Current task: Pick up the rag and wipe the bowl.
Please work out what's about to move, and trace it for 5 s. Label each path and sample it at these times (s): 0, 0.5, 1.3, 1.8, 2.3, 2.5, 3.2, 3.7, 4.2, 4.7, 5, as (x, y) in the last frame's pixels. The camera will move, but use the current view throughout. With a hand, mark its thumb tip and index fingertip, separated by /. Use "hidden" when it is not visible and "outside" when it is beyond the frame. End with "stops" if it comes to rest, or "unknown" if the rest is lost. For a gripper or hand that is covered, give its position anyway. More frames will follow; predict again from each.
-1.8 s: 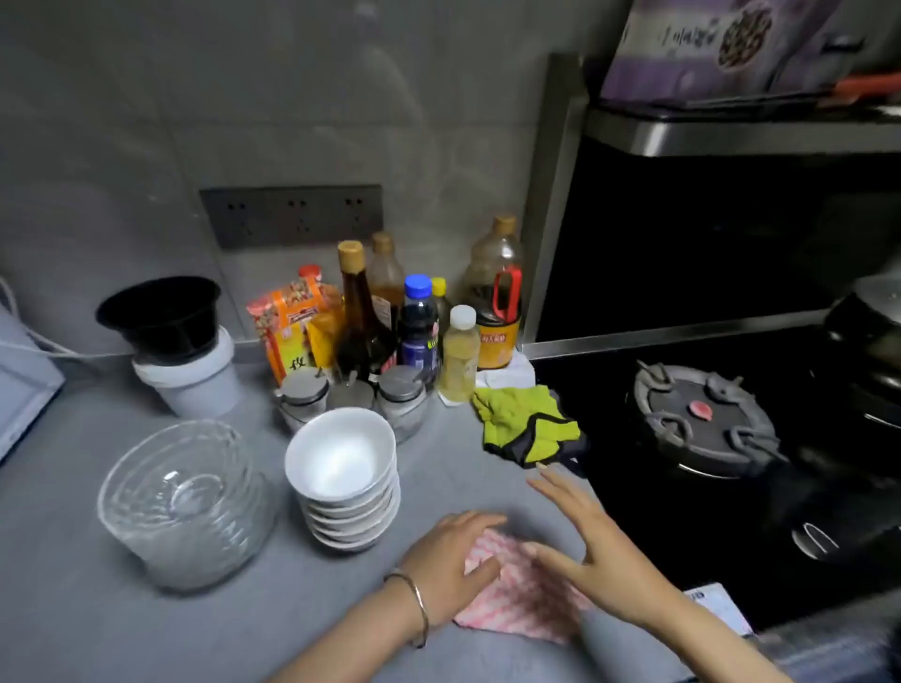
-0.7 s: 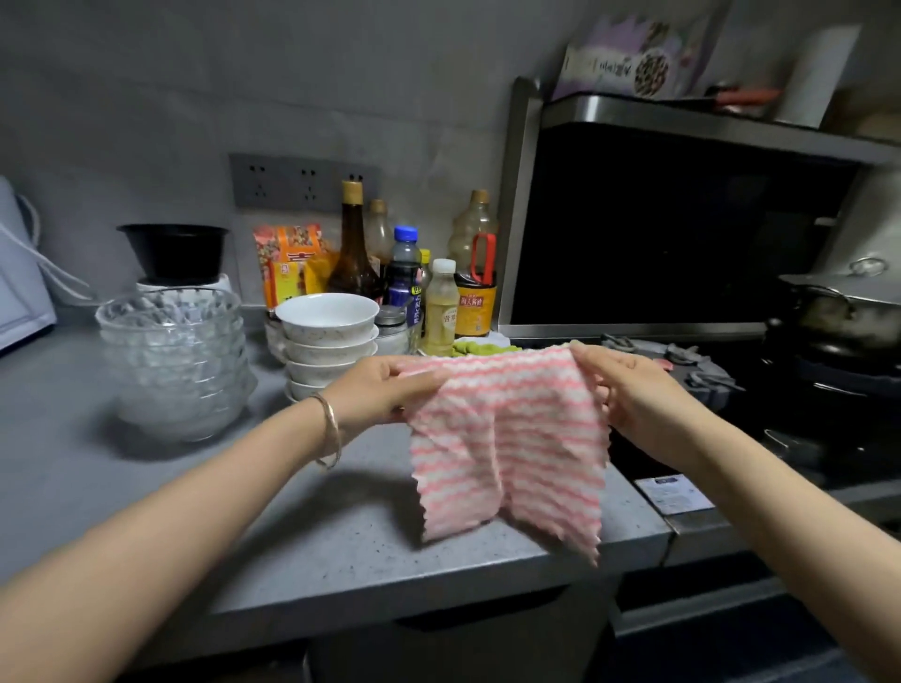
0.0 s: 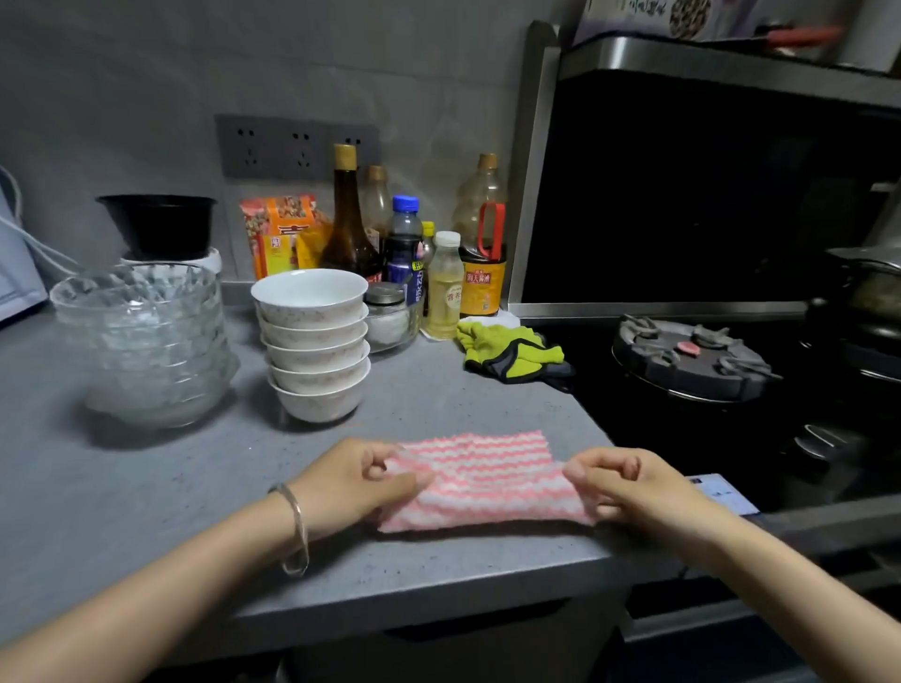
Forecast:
pink and white striped rag: (481, 483) (475, 466) (459, 443) (404, 431) (302, 433) (286, 419) (323, 378) (408, 326) (412, 291) (116, 413) outside
white ceramic bowl: (310, 297) (310, 297) (310, 297) (310, 297) (310, 297) (310, 297) (315, 299) (330, 301) (296, 262) (133, 476) (97, 497)
left hand: (430, 480)/(423, 492) (417, 435)/(412, 434) (478, 378)/(470, 391) (383, 376)/(356, 363) (275, 374)/(277, 377) (246, 340)/(259, 365) (262, 281)/(261, 244) (335, 311)/(316, 307) (257, 220)/(258, 210) outside/(20, 456) outside
right hand: (566, 474)/(564, 488) (526, 428)/(528, 435) (529, 425)/(543, 424) (457, 393)/(457, 377) (352, 390)/(362, 379) (331, 372)/(340, 381) (338, 340)/(310, 363) (426, 289)/(395, 308) (451, 250)/(388, 268) (55, 403)/(76, 357) outside

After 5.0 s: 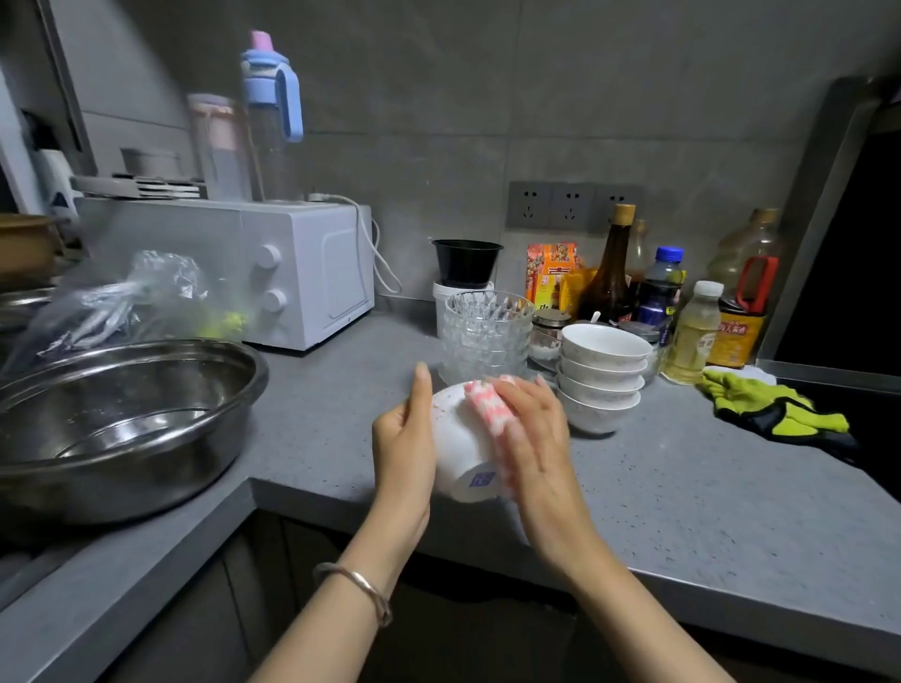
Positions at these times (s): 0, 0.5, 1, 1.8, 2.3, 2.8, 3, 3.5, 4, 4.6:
pink and white striped rag: (491, 411) (490, 388) (496, 363) (520, 376) (517, 384) (510, 366) (544, 382) (514, 385) (527, 369) (525, 373)
white ceramic bowl: (466, 442) (473, 430) (495, 425) (486, 411) (491, 424) (491, 415) (496, 412) (492, 425) (494, 412) (498, 421)
left hand: (426, 363)/(453, 404) (433, 369)/(458, 393) (476, 345)/(480, 405) (442, 352)/(460, 380) (476, 344)/(479, 398) (455, 337)/(474, 383) (449, 346)/(464, 382) (470, 338)/(469, 394) (455, 341)/(469, 378) (471, 338)/(485, 395)
right hand: (504, 421)/(482, 378) (497, 362)/(467, 354) (494, 330)/(502, 394) (515, 340)/(489, 343) (520, 343)/(489, 370) (515, 349)/(488, 325) (537, 339)/(506, 351) (527, 367)/(495, 354) (534, 343)/(499, 338) (532, 345)/(502, 345)

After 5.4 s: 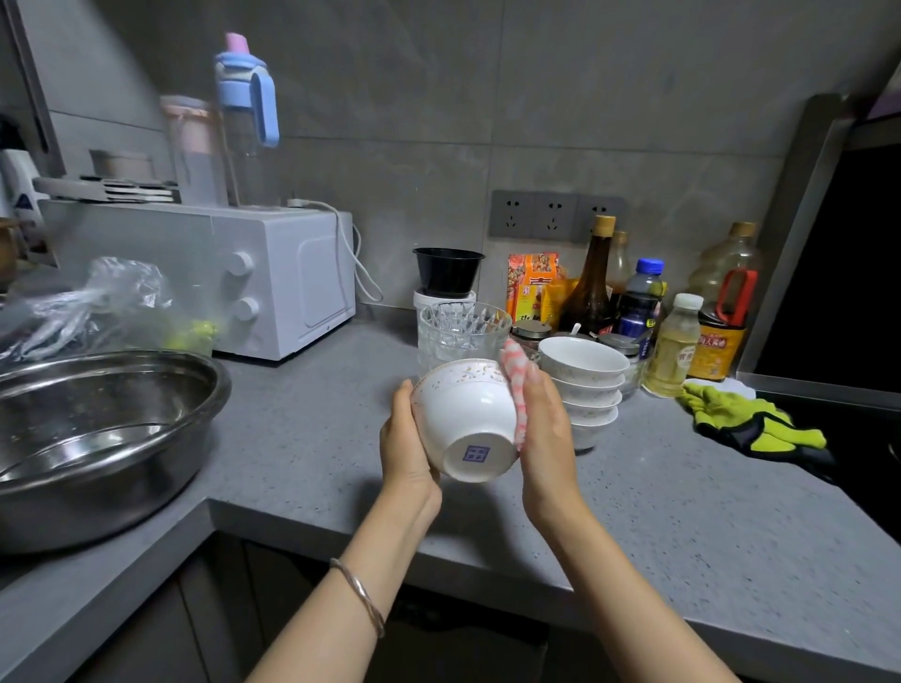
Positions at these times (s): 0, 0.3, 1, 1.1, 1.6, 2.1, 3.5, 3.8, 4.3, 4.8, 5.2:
pink and white striped rag: (517, 387) (526, 389) (509, 419) (496, 423) (503, 439) (482, 455) (490, 459) (464, 442) (482, 450) (483, 461) (491, 450)
white ceramic bowl: (466, 418) (483, 428) (488, 409) (483, 406) (493, 425) (509, 425) (485, 451) (496, 416) (512, 417) (505, 426) (501, 468)
left hand: (415, 376)/(441, 384) (441, 378)/(490, 423) (456, 380)/(471, 370) (442, 384)/(461, 368) (456, 395)/(480, 395) (467, 410)/(487, 388) (464, 430)/(482, 408) (475, 411)/(478, 391) (486, 427)/(495, 389) (482, 427)/(484, 397) (471, 453)/(512, 434)
right hand: (523, 362)/(497, 357) (516, 373)/(523, 407) (501, 430)/(517, 413) (503, 458)/(507, 422) (529, 482)/(509, 458) (493, 482)/(509, 487) (524, 488)/(521, 491) (449, 465)/(458, 454) (473, 485)/(489, 474) (481, 486)/(507, 491) (563, 463)/(511, 446)

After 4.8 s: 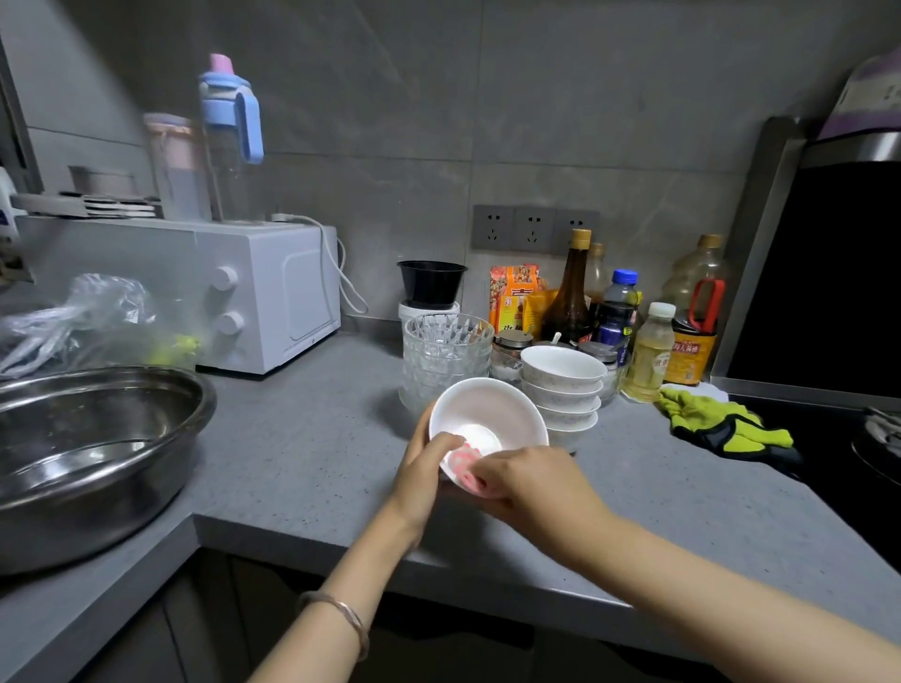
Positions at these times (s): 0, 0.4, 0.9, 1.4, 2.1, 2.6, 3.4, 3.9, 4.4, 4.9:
pink and white striped rag: (467, 469) (475, 458) (456, 473) (470, 466) (504, 426) (493, 427) (504, 426) (506, 426) (504, 429) (519, 419)
white ceramic bowl: (489, 434) (485, 475) (484, 446) (480, 453) (478, 466) (464, 454) (482, 462) (479, 465) (481, 470) (483, 451)
left hand: (466, 436)/(467, 406) (455, 461)/(495, 442) (446, 425)/(468, 428) (446, 428)/(471, 430) (472, 395)/(477, 420) (445, 380)/(453, 410) (472, 365)/(471, 421) (476, 365)/(473, 428) (468, 361)/(467, 425) (443, 364)/(444, 422)
right hand: (466, 493)/(491, 497) (545, 468)/(495, 453) (466, 544)/(441, 469) (459, 524)/(462, 462) (483, 479)/(478, 459) (480, 408)/(471, 402) (480, 401)/(483, 431) (481, 403)/(481, 434) (485, 402)/(476, 430) (506, 387)/(496, 428)

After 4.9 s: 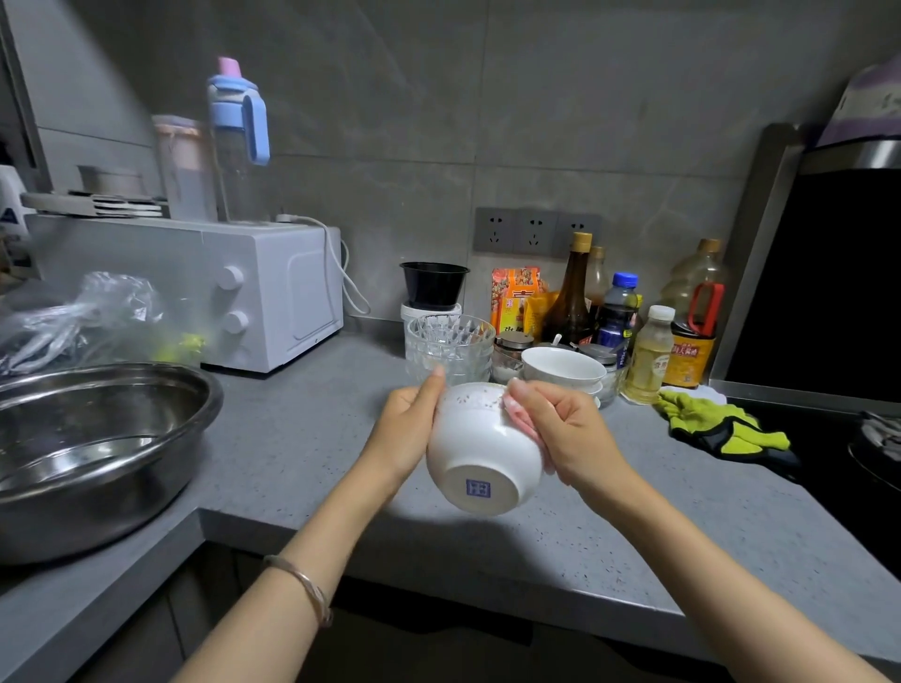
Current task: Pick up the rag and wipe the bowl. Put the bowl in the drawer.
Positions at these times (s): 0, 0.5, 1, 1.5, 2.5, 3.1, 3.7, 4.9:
pink and white striped rag: (520, 415) (531, 421) (543, 423) (514, 383) (496, 423) (528, 438) (573, 510) (573, 510)
white ceramic bowl: (484, 448) (483, 441) (485, 424) (475, 430) (458, 417) (489, 450) (478, 460) outside
left hand: (446, 362)/(447, 418) (439, 361)/(470, 394) (442, 367)/(475, 384) (418, 389)/(453, 405) (403, 379)/(438, 405) (451, 396)/(473, 424) (440, 405)/(460, 427) (862, 543)/(874, 550)
right hand: (507, 385)/(497, 425) (524, 379)/(502, 423) (544, 370)/(512, 402) (518, 376)/(501, 341) (499, 428)/(495, 373) (525, 379)/(508, 387) (543, 455)/(554, 435) outside

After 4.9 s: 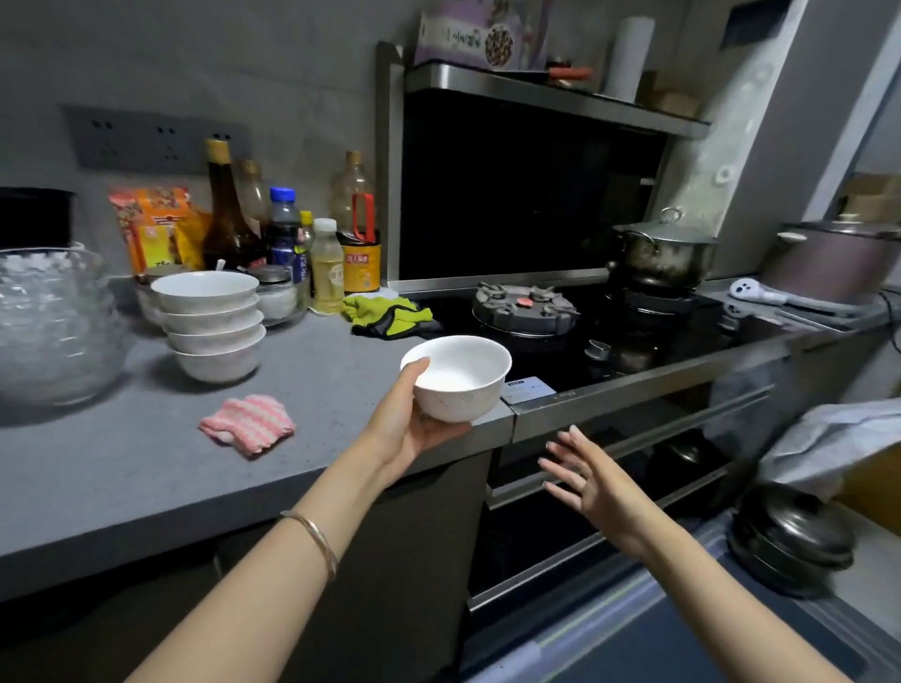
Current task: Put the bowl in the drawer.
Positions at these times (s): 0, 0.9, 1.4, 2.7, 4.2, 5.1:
white ceramic bowl: (456, 377) (512, 407) (532, 433) (611, 525) (554, 527) (553, 531)
dish drawer with steel handle and wire rack: (650, 439) (662, 442) (689, 466) (678, 531) stops
left hand: (432, 360)/(444, 362) (493, 392)/(492, 390) (511, 417)/(510, 412) (592, 499)/(591, 504) (599, 562)/(552, 502) (594, 566)/(548, 504)
right hand: (563, 428)/(549, 430) (535, 458)/(521, 470) (566, 481)/(571, 512) (644, 548)/(630, 511) (552, 507)/(555, 511) (547, 507)/(553, 517)

